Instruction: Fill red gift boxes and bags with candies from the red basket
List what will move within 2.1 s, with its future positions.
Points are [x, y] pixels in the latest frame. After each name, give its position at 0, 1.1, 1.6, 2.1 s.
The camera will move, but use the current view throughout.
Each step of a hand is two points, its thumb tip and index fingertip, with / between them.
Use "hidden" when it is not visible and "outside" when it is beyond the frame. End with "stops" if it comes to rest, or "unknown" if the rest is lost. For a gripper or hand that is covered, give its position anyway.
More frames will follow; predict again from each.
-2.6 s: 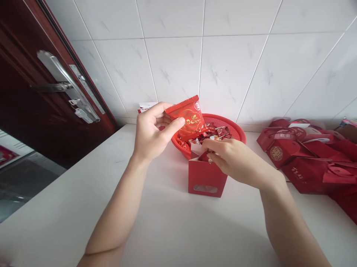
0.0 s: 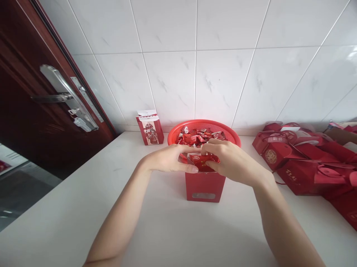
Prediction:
red gift box with window: [205, 184] [206, 180] [207, 177] [207, 175]
left hand: [200, 171]/[204, 150] [202, 168]/[204, 149] [203, 160]/[205, 140] [198, 163]/[203, 149]
right hand: [213, 158]/[210, 163] [218, 149]/[214, 151] [217, 163]/[216, 154] [217, 158]/[224, 158]

